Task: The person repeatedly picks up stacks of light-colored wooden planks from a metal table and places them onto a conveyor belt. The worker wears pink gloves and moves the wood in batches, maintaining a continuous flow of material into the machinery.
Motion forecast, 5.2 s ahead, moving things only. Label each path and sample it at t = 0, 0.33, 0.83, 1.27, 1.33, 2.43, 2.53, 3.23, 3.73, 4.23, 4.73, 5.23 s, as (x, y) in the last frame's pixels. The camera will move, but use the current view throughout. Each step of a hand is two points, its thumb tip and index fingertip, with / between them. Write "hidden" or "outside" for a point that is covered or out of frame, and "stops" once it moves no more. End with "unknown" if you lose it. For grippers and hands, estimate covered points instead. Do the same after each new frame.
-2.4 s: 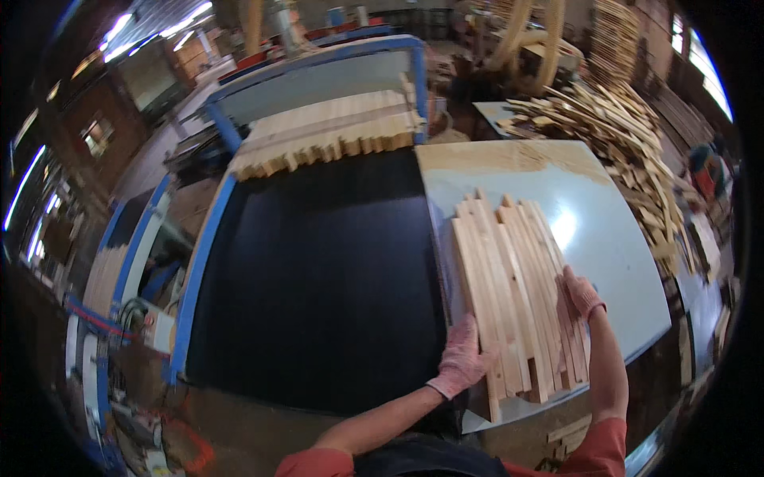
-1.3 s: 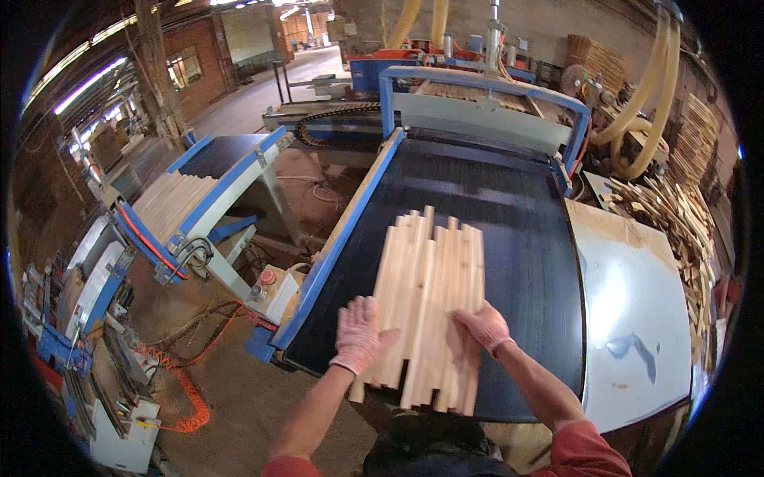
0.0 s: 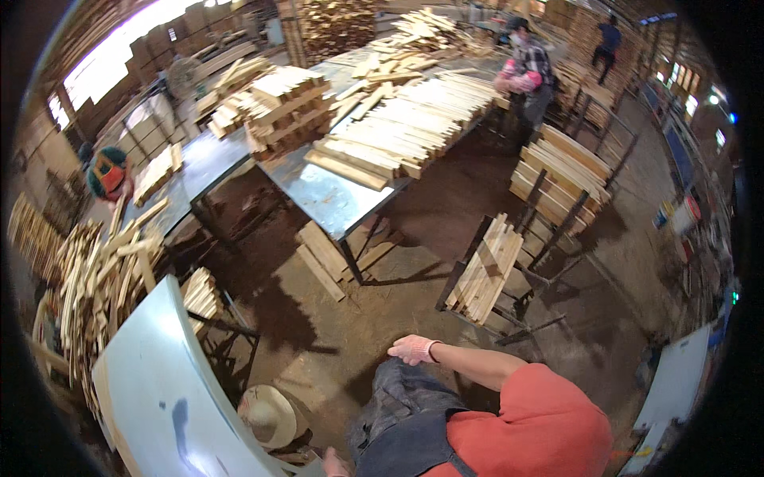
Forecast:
bundle of light wooden planks: (364, 155) (364, 155) (364, 155) (364, 155) (364, 155) (359, 172) (358, 162) (350, 164) (300, 176) (193, 281) (195, 412) outside
left hand: (331, 441)/(336, 441) (338, 415)/(344, 418) (273, 314)/(275, 320) (325, 220)/(317, 230) (334, 212)/(323, 222) (317, 193)/(312, 198) (316, 195)/(307, 197) (322, 185)/(322, 192) (284, 208)/(280, 213) (200, 338)/(196, 342) (212, 468)/(226, 467) outside
right hand: (395, 363)/(394, 360) (431, 367)/(437, 373) (400, 271)/(404, 273) (421, 182)/(434, 184) (427, 167)/(442, 169) (412, 162)/(413, 161) (406, 153)/(407, 153) (386, 161)/(385, 167) (342, 159)/(341, 167) (221, 223)/(222, 233) (171, 358)/(174, 360) (166, 430)/(167, 432)

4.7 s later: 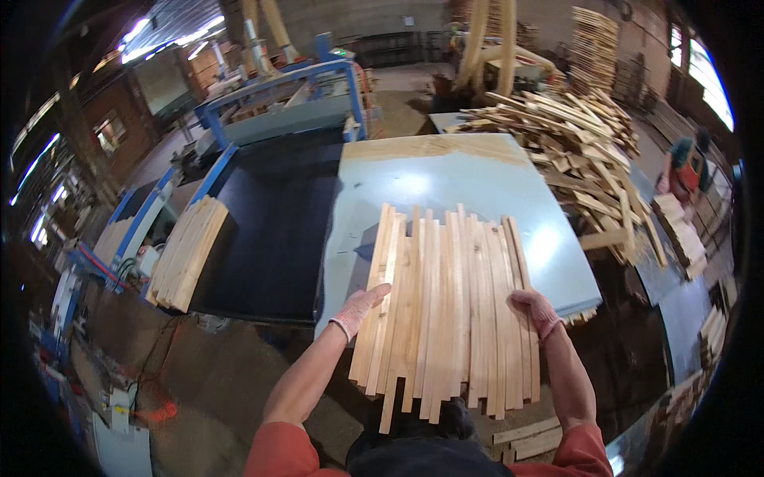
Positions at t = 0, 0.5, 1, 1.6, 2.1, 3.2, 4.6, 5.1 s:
bundle of light wooden planks: (449, 310) (376, 258) (254, 255) (242, 256) (275, 219) hidden hidden hidden
left hand: (387, 287)/(386, 293) (346, 253)/(315, 239) (237, 254)/(215, 244) (213, 256)/(200, 247) (300, 254)/(312, 244) (585, 367)/(580, 363) (664, 310)/(657, 310) (681, 279)/(673, 273)
right hand: (515, 295)/(512, 295) (442, 244)/(441, 240) (295, 240)/(302, 236) (262, 248)/(274, 258) (335, 357)/(339, 362) (528, 453)/(524, 456) (667, 360)/(664, 368) (693, 328)/(697, 335)

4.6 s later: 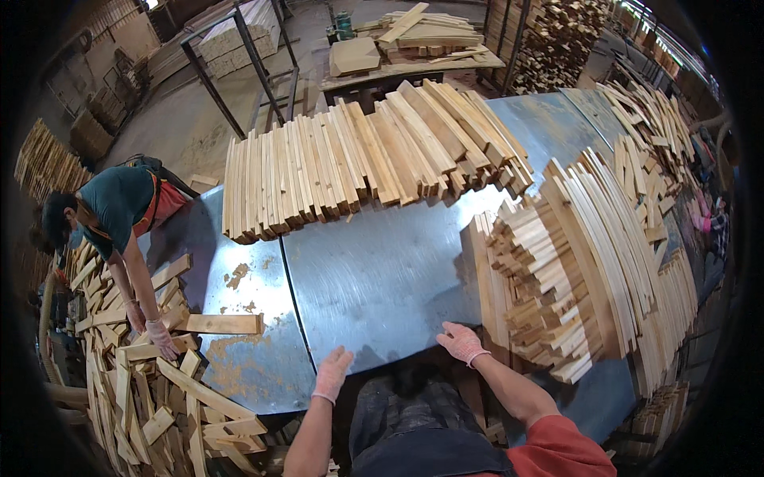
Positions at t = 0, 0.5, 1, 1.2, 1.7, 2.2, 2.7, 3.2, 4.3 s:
bundle of light wooden planks: (328, 165) (328, 165) (324, 165) (328, 163) (328, 166) (311, 168) (314, 176) (336, 243) (357, 323)
left hand: (349, 354)/(343, 349) (299, 244)/(284, 247) (282, 241)/(273, 245) (283, 242)/(269, 246) (282, 244)/(269, 249) (292, 231)/(270, 236) (295, 234)/(275, 235) (317, 339)/(294, 332) (351, 409)/(322, 380)
right hand: (439, 337)/(446, 324) (397, 221)/(413, 201) (390, 209)/(405, 185) (388, 209)/(405, 181) (399, 212)/(404, 206) (376, 183)/(386, 186) (376, 168)/(392, 176) (406, 258)/(413, 259) (338, 300)/(336, 277)

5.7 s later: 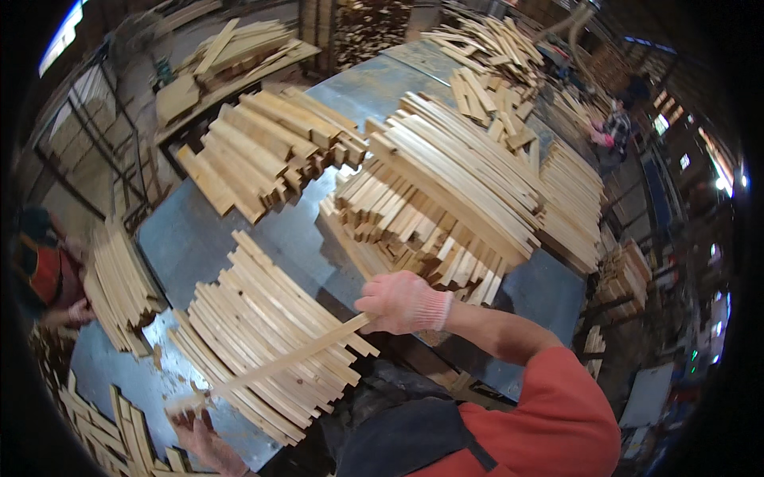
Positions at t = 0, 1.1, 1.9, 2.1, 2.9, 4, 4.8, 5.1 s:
bundle of light wooden planks: (269, 334) (270, 338) (264, 342) (281, 351) outside outside hidden hidden
single wooden plank: (281, 361) (237, 393) hidden hidden hidden hidden hidden hidden
left hand: (188, 417)/(177, 406) (239, 406)/(224, 404) (239, 383)/(233, 380) (256, 392)/(253, 388) outside unknown
right hand: (367, 330)/(371, 310) (356, 300)/(356, 277) (311, 298)/(311, 294) (325, 301)/(323, 302) (266, 416)/(257, 416) outside unknown

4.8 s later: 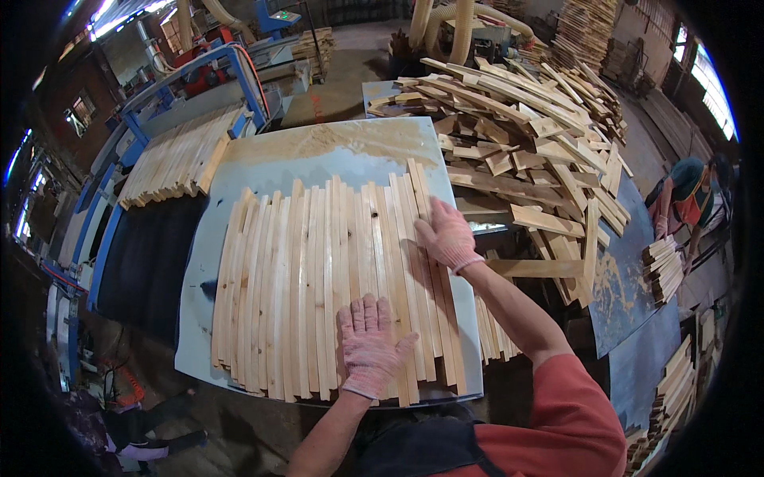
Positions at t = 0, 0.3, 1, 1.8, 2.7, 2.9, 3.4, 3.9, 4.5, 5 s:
bundle of light wooden planks: (364, 286) (345, 280) (341, 306) (373, 296) (367, 282) (367, 282) (344, 295) (298, 302) (206, 281) (143, 264)
single wooden plank: hidden (396, 277) (366, 226) (529, 390) (442, 311) (449, 308) hidden hidden hidden hidden
left hand: (411, 335)/(379, 297) (419, 337)/(383, 298) (388, 334)/(375, 309) (374, 324)/(363, 290) (377, 335)/(363, 301) (374, 342)/(364, 307) (268, 327)/(234, 304) (229, 341)/(225, 323) (161, 308)/(163, 303) (119, 284)/(112, 284)
right hand: (416, 223)/(432, 205) (363, 193)/(369, 178) (363, 259)/(375, 218) (521, 408)/(522, 394) (444, 327)/(445, 324) (460, 329)/(461, 325) (474, 289)/(467, 286) (430, 283)/(440, 293) (300, 290)/(313, 292) (172, 274)/(187, 273)

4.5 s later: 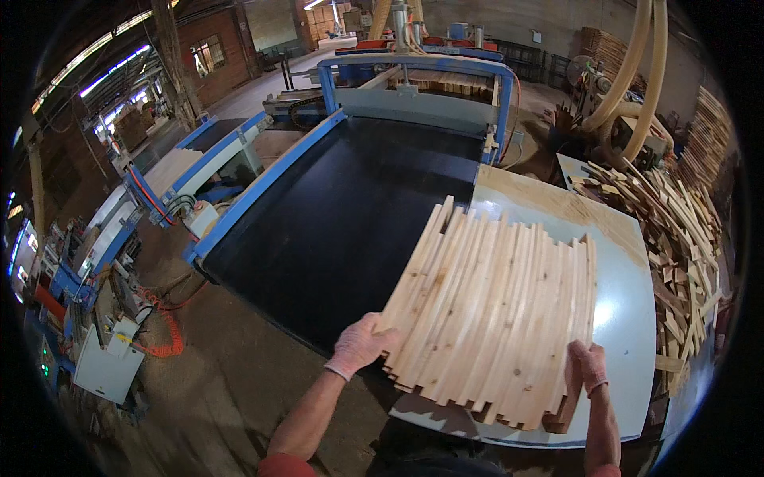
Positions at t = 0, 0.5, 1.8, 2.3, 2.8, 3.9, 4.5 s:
bundle of light wooden planks: (489, 316) (342, 252) hidden hidden hidden hidden hidden
left hand: (398, 330)/(385, 320) (272, 255)/(253, 248) (449, 442)/(456, 442) (436, 451)/(435, 445) (543, 476)/(540, 474) unknown
right hand: (577, 344)/(575, 348) (412, 287)/(427, 291) outside outside outside unknown

